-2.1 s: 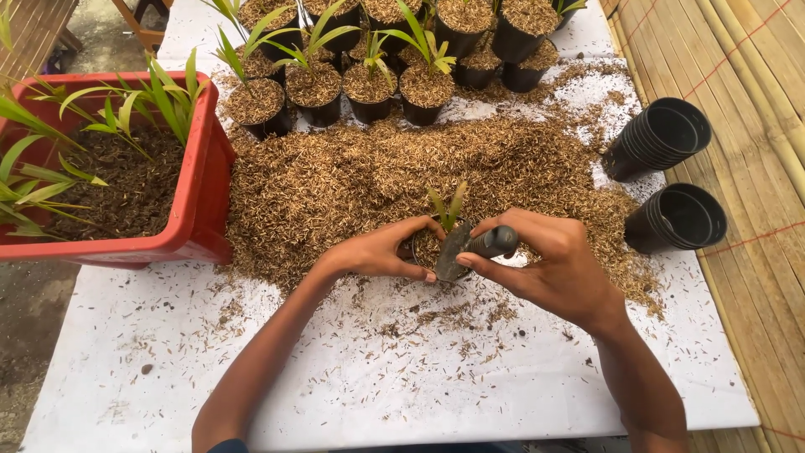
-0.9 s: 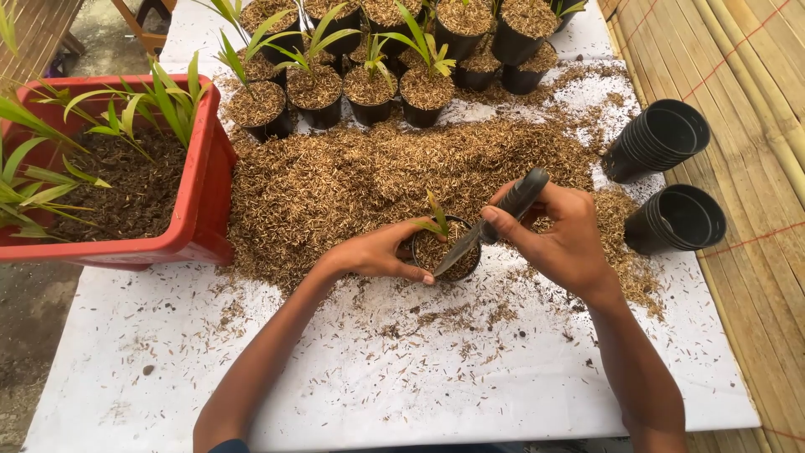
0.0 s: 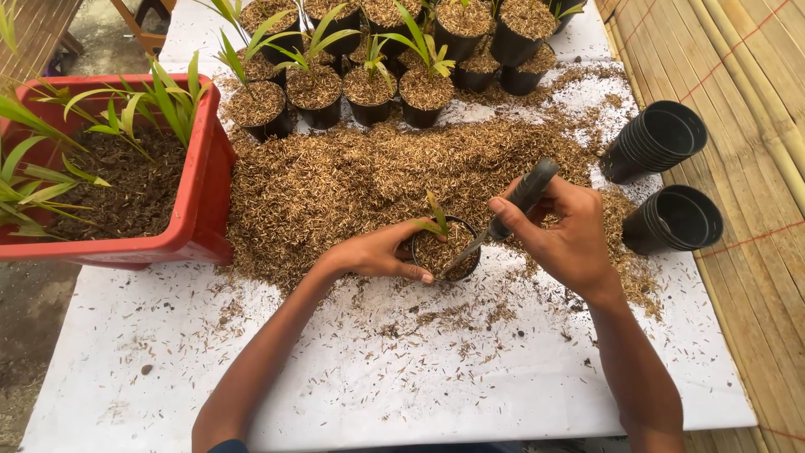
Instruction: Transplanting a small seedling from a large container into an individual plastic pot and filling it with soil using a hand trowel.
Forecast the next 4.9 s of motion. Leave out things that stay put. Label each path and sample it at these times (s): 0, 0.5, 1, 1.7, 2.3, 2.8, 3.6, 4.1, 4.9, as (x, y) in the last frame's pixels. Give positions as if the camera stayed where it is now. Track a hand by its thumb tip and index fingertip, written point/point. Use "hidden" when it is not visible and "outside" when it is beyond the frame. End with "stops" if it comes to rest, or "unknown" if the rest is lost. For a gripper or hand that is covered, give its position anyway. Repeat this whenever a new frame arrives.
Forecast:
dark metal hand trowel: (494, 228) (497, 231) (501, 212) (505, 204) stops
left hand: (436, 282)/(441, 230) (435, 283)/(440, 228) (436, 282)/(443, 230) (436, 286)/(440, 225) (428, 277)/(440, 219) (420, 265)/(444, 204) (407, 238)/(447, 201) (409, 236)/(443, 214) (406, 241)/(438, 215)
right hand: (493, 206)/(502, 201) (491, 211)/(502, 211) (509, 183)/(509, 184) (516, 173)/(514, 174) (516, 170)/(513, 171) (518, 166)/(515, 168) (521, 163)/(517, 168) (523, 161)/(518, 166) (523, 170)/(520, 167)

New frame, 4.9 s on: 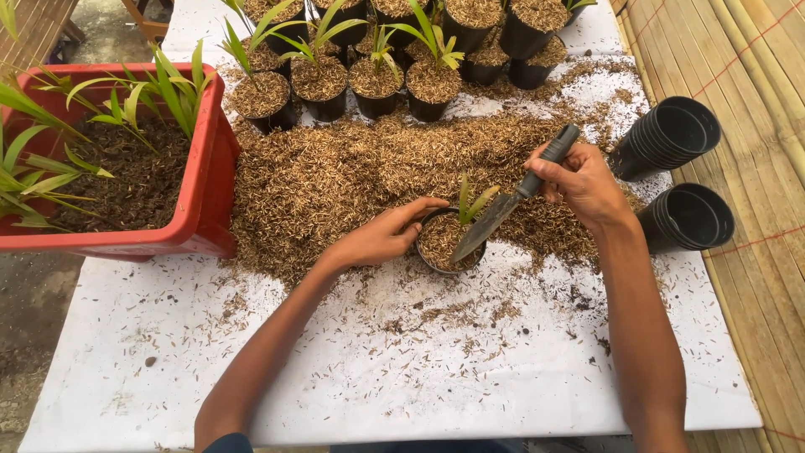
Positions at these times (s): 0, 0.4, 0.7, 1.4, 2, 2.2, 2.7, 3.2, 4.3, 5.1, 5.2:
dark metal hand trowel: (517, 195) (517, 195) (514, 198) (516, 197) (516, 199) (514, 200) (510, 200) (511, 200) (506, 201) (499, 201) (497, 201)
left hand: (412, 236)/(445, 210) (416, 256)/(449, 204) (432, 271)/(445, 201) (451, 293)/(460, 197) (441, 289)/(465, 207) (437, 283)/(465, 212) (441, 292)/(466, 211) (444, 292)/(461, 214) (438, 249)/(443, 235) (432, 253)/(434, 248) (431, 254)/(434, 247)
right hand: (533, 165)/(529, 162) (530, 167)/(527, 163) (529, 167)/(525, 165) (530, 167)/(527, 164) (528, 168)/(523, 166) (525, 169)/(520, 167) (523, 169)/(520, 168) (522, 169)/(519, 167) (519, 167)/(515, 167) (514, 169)/(509, 167) (514, 172)/(510, 169)

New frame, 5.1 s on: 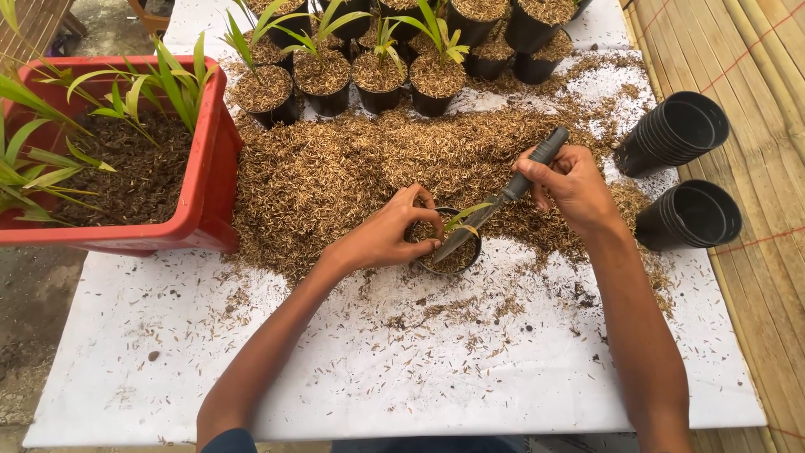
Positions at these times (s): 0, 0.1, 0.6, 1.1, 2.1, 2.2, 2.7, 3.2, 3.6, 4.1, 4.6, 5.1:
dark metal hand trowel: (503, 196) (502, 196) (528, 193) (503, 232) (504, 224) (501, 227) (493, 240) (485, 240) (487, 239) (483, 237) (481, 243) (476, 240)
left hand: (435, 249)/(437, 244) (434, 249)/(438, 243) (433, 252)/(436, 247) (435, 252)/(438, 244) (431, 252)/(443, 238) (431, 254)/(446, 228) (429, 279)/(451, 200) (427, 287)/(453, 207) (429, 290)/(449, 206) (430, 292)/(448, 208) (429, 296)/(448, 211) (431, 292)/(456, 213)
right hand: (519, 164)/(514, 162) (518, 167)/(514, 164) (541, 160)/(537, 159) (499, 232)/(507, 215) (512, 222)/(513, 201) (510, 227)/(511, 209) (496, 242)/(498, 223) (484, 242)/(490, 223) (486, 236)/(499, 216) (485, 230)/(500, 211) (485, 232)/(498, 217) (482, 230)/(493, 217)

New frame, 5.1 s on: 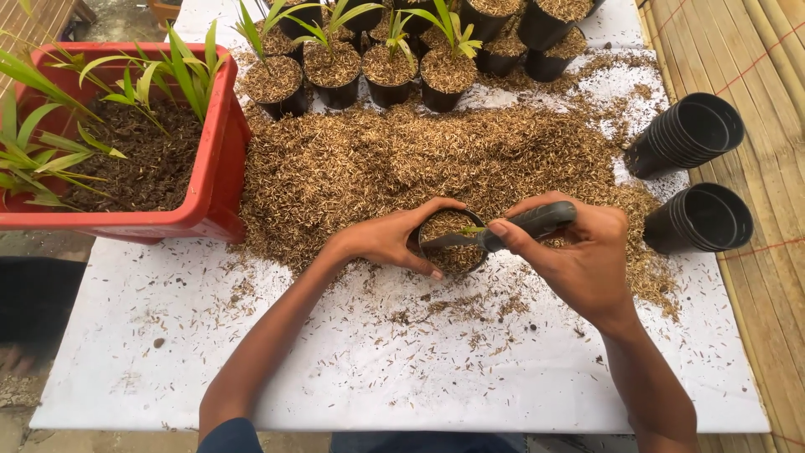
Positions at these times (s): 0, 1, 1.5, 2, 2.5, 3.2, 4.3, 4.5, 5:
dark metal hand trowel: (488, 237) (489, 233) (486, 234) (493, 235) (607, 165) (562, 194) (550, 172) (546, 173) (558, 171)
right hand: (495, 227)/(506, 214) (498, 225)/(511, 215) (493, 226)/(504, 221) (503, 217)/(509, 216) (665, 128)/(666, 132) (593, 161)/(597, 153) (599, 142)/(615, 127) (594, 149)/(612, 131) (604, 155)/(629, 135)

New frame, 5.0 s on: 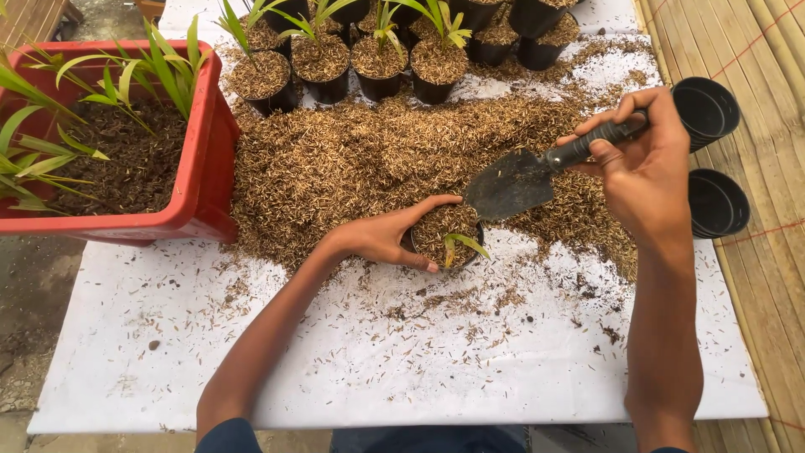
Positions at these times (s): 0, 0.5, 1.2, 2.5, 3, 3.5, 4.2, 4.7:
dark metal hand trowel: (548, 162) (537, 171) (590, 171) (556, 153) (521, 164) (539, 167) (524, 154) (501, 165)
left hand: (437, 275)/(462, 198) (431, 274)/(460, 198) (432, 274)/(457, 194) (406, 244)/(447, 192) (409, 217)/(441, 186) (407, 218)/(441, 193) (419, 220)/(439, 194) (433, 261)/(431, 194)
right hand: (595, 144)/(618, 124) (585, 150)/(601, 129) (627, 136)/(635, 115) (601, 130)/(617, 115) (566, 139)/(585, 122) (588, 135)/(614, 122) (585, 126)/(607, 115) (552, 143)/(564, 130)

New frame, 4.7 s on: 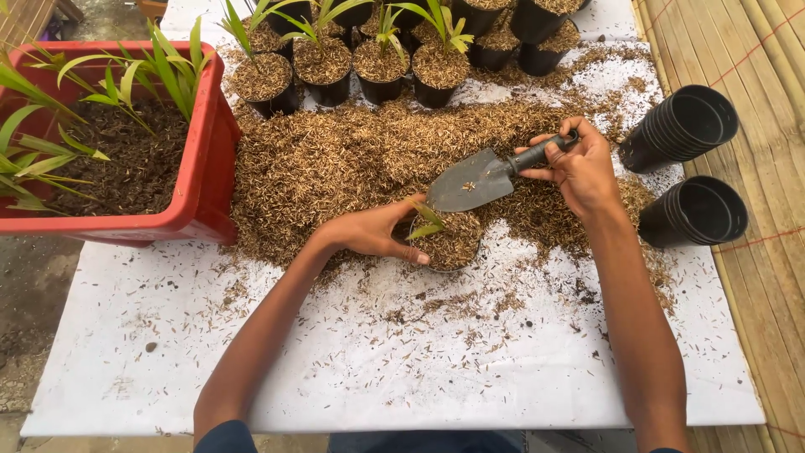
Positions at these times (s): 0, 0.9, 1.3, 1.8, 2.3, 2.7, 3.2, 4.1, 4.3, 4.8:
dark metal hand trowel: (502, 169) (501, 176) (507, 179) (517, 183) (515, 190) (514, 189) (519, 184) (497, 180) (539, 173) (616, 184)
left hand: (434, 264)/(432, 198) (436, 265)/(435, 201) (432, 265)/(447, 193) (432, 268)/(451, 206) (427, 267)/(451, 204) (429, 268)/(453, 202) (428, 269)/(452, 203) (439, 265)/(435, 199) (434, 263)/(439, 212) (423, 238)/(452, 206)
right hand: (553, 148)/(565, 135) (543, 152)/(559, 143) (548, 153)/(563, 144) (557, 153)/(571, 143) (555, 156)/(565, 145) (551, 155)/(562, 146) (560, 149)/(572, 141) (538, 153)/(553, 144) (585, 133)/(595, 123) (647, 147)/(656, 134)

